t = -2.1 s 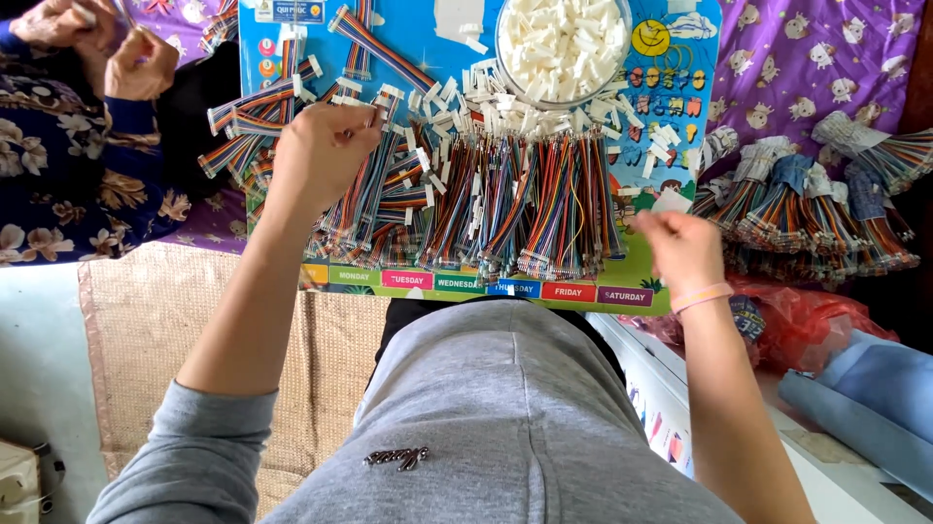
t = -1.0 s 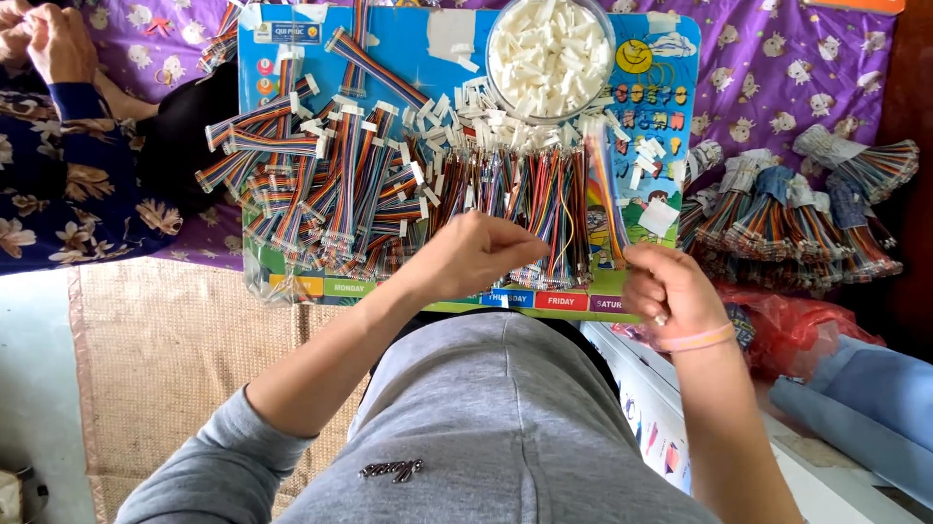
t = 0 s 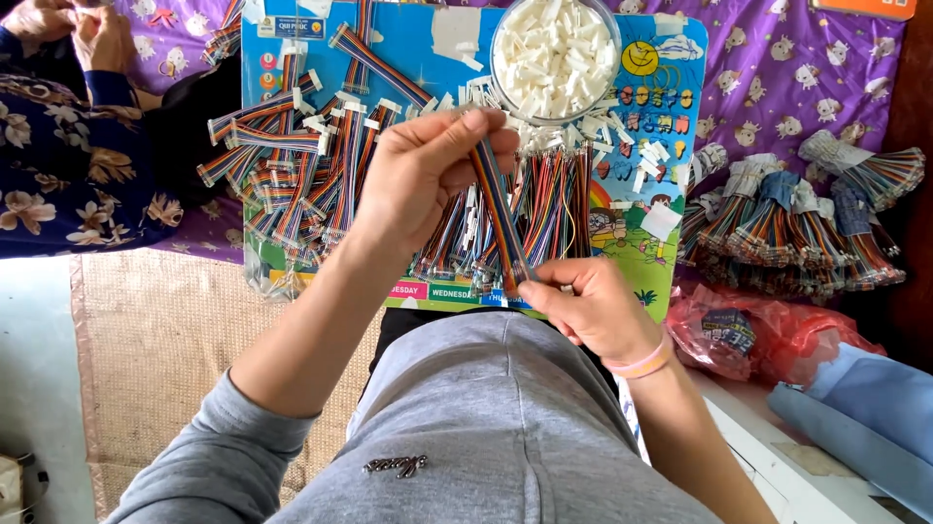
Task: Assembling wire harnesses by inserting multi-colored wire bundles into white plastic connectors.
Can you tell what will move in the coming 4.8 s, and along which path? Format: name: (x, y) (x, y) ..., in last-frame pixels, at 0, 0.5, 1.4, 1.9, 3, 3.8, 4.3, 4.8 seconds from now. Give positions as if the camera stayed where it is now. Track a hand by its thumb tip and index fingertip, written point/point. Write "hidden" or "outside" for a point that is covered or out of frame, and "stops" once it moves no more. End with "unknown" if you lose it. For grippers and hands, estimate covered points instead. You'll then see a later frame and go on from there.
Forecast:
multicolored wire bundle: (499, 207) (501, 277) (459, 268) (468, 286) (442, 283) stops
white plastic connector: hidden hidden (549, 217) (542, 253) (538, 265) (537, 265) (537, 271) (537, 275)
left hand: (483, 114)/(500, 115) (553, 232)/(550, 247) (514, 226)/(522, 242) (534, 260)/(534, 273) (513, 283)/(511, 289) (510, 286)/(508, 291) (510, 288)/(516, 295) (513, 286)/(520, 293)
right hand: (523, 291)/(522, 295) (563, 194)/(544, 201) (555, 221)/(544, 199) (537, 234)/(525, 228) (550, 263)/(535, 254) (547, 269)/(534, 254) (544, 274)/(536, 259) (540, 279)/(537, 268)

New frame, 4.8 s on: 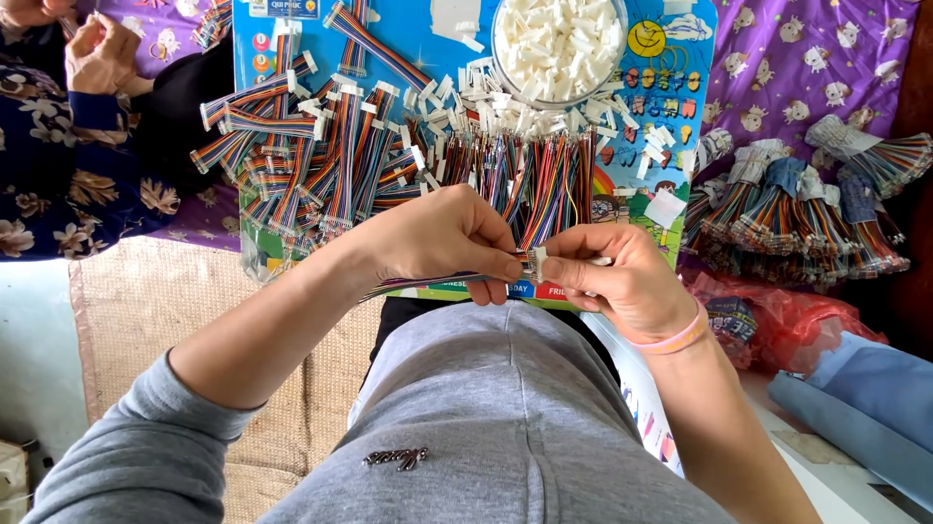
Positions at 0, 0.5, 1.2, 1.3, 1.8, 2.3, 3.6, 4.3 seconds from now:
multicolored wire bundle: (442, 278) (441, 277) (434, 282) (434, 282) (438, 279) (441, 276) (472, 266) (475, 241)
white plastic connector: (539, 263) (539, 263) (530, 271) (531, 265) (531, 258) (525, 264) (534, 256) (538, 242)
left hand: (515, 276)/(522, 283) (515, 280)/(523, 285) (509, 286)/(515, 289) (508, 280)/(516, 288) (510, 272)/(516, 284) (495, 276)/(503, 293) (513, 237)/(508, 252) (512, 247)/(496, 269)
right hand: (542, 268)/(539, 257) (545, 267)/(540, 260) (533, 274)/(531, 267) (537, 268)/(535, 261) (532, 262)/(533, 254) (525, 266)/(526, 258) (533, 257)/(532, 248) (538, 246)/(536, 234)

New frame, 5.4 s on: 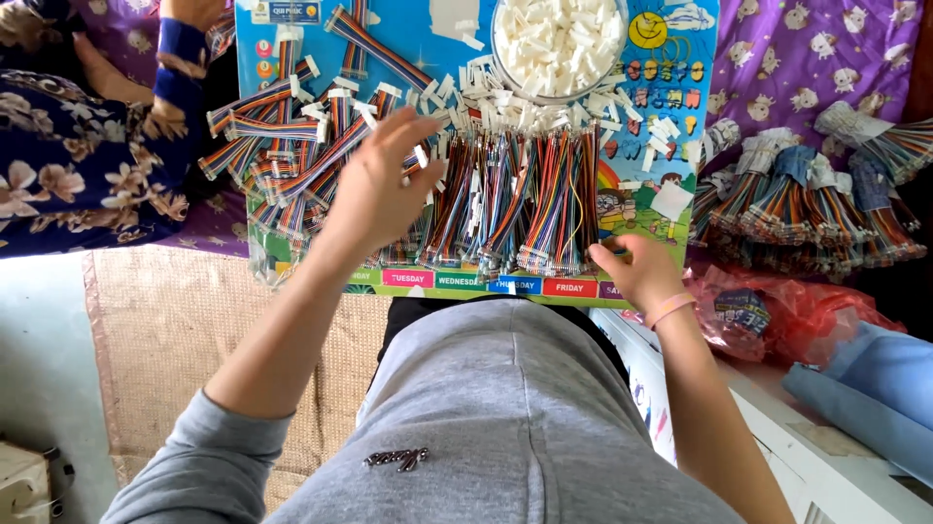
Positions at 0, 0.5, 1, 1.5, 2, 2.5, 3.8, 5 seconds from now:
multicolored wire bundle: hidden (601, 196) (591, 194) (583, 160) (534, 166) (516, 257) (508, 258) (467, 263)
left hand: (438, 163)/(439, 127) (526, 225)/(535, 212) (568, 229)/(571, 244) (573, 243)/(574, 251) (558, 192)/(556, 217) (568, 206)/(559, 221) (566, 222)/(564, 238) (532, 247)/(535, 254)
right hand: (587, 242)/(605, 254) (610, 227)/(605, 227) (546, 260)/(549, 252) (562, 259)/(557, 265) (542, 269)/(550, 278) (583, 185)/(569, 202) (577, 173)/(573, 225) (542, 242)/(534, 226)

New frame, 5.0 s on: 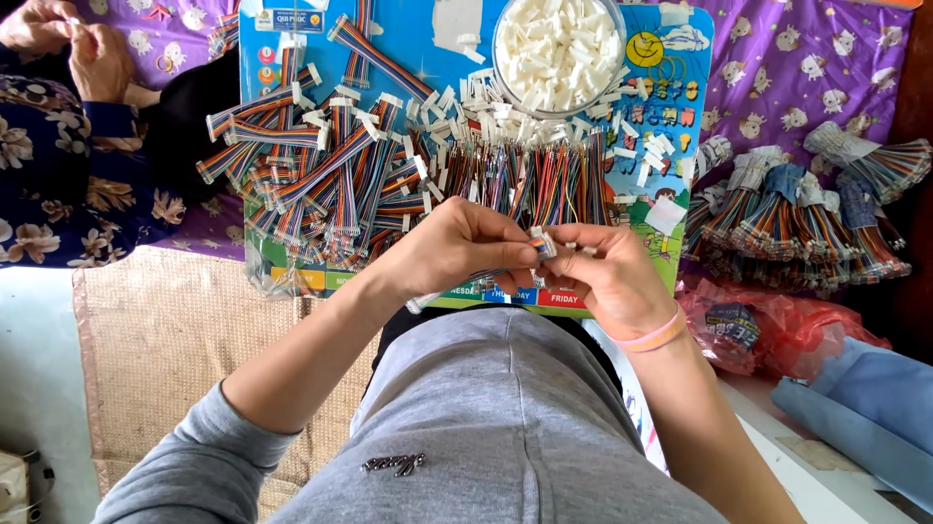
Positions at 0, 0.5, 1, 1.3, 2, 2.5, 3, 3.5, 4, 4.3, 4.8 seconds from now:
multicolored wire bundle: (471, 275) (443, 273) (440, 270) (443, 268) (446, 271) (447, 269) (460, 256) (457, 264) (450, 247) (449, 237) (458, 230)
white plastic connector: (547, 245) (549, 254) (543, 253) (545, 255) (547, 260) (546, 264) (545, 249) (534, 260) (538, 247) (543, 238) (548, 239)
left hand: (535, 261)/(538, 268) (525, 272)/(527, 274) (520, 270)/(521, 272) (521, 272)/(526, 272) (521, 272)/(531, 276) (520, 269)/(529, 275) (530, 254)/(534, 273) (515, 265)/(509, 292) (520, 240)/(517, 248) (524, 246)/(500, 250) (533, 259)/(512, 259)
right hand: (544, 256)/(536, 240) (560, 262)/(548, 241) (552, 259)/(540, 241) (558, 264)/(545, 246) (558, 263)/(545, 249) (549, 273)/(545, 259) (547, 258)/(546, 244) (532, 270)/(535, 259) (537, 255)/(539, 246) (544, 245)/(540, 238) (552, 247)/(550, 241)

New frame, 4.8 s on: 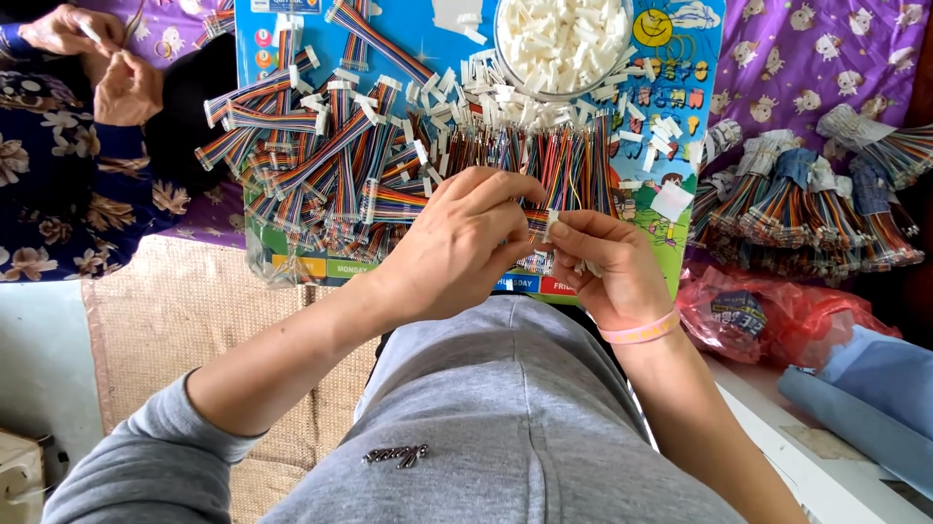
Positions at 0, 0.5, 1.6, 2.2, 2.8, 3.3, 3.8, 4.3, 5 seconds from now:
multicolored wire bundle: (458, 214) (452, 227) (346, 157) stops
multicolored wire bundle: hidden hidden (557, 188) (553, 140) (491, 200) (485, 252) (489, 264) (490, 263) (480, 262)
white plastic connector: (551, 224) (544, 233) (390, 115) stops
left hand: (535, 244)/(513, 244) (531, 242)/(509, 245) (577, 217)/(601, 230) (563, 222)/(565, 255) (516, 137)/(526, 149) (528, 216)/(530, 228) (538, 225)/(541, 236) stops
right hand: (555, 232)/(553, 226) (547, 242)/(543, 234) (573, 238)/(592, 266) (551, 249)/(551, 262) (534, 261)/(523, 270) (563, 182)/(549, 204) (550, 182)/(540, 187) (548, 180)/(535, 199) (546, 178)/(543, 225)

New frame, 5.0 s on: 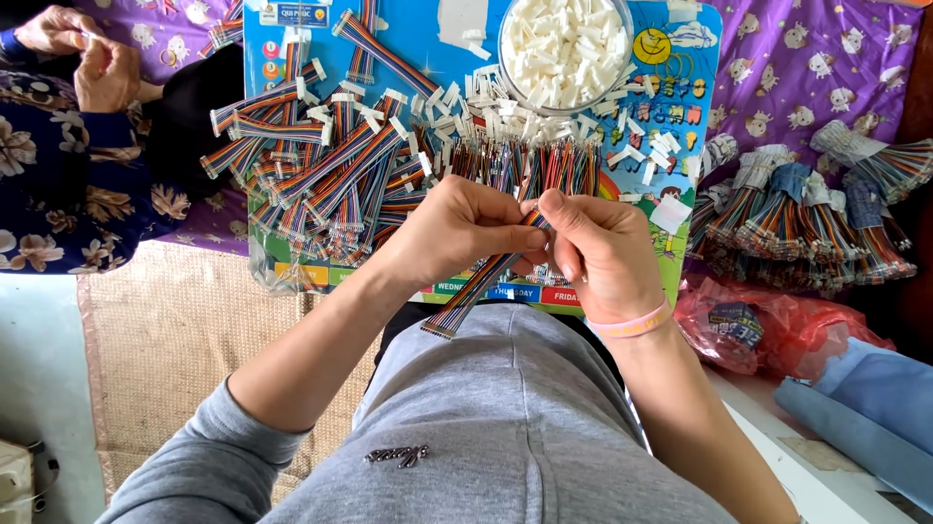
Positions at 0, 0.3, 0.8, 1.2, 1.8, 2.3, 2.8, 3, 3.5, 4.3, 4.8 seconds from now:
multicolored wire bundle: (485, 272) (490, 264) (467, 227) (467, 278) (450, 272) (447, 271) (449, 272) (446, 273) (445, 269) (453, 272) (452, 282)
white plastic connector: hidden hidden (556, 212) (543, 254) (541, 257) (541, 257) (537, 258) (534, 260) (534, 264) (537, 265) (535, 258)
left hand: (544, 240)/(545, 247) (549, 224)/(553, 232) (514, 180)/(521, 194) (530, 271)/(532, 274) (519, 278)/(518, 278) (518, 274)/(526, 276) (518, 282)/(523, 281) (513, 277)/(517, 280) (508, 277)/(517, 282) (512, 270)/(514, 288) (519, 261)/(526, 289)
right hand: (551, 192)/(547, 237) (557, 181)/(545, 212) (563, 217)/(544, 193) (541, 268)/(527, 244) (555, 266)/(543, 250) (548, 263)/(542, 249) (543, 264)/(539, 251) (540, 268)/(536, 255) (535, 273)/(533, 263) (542, 275)/(540, 263) (539, 266)/(538, 254)

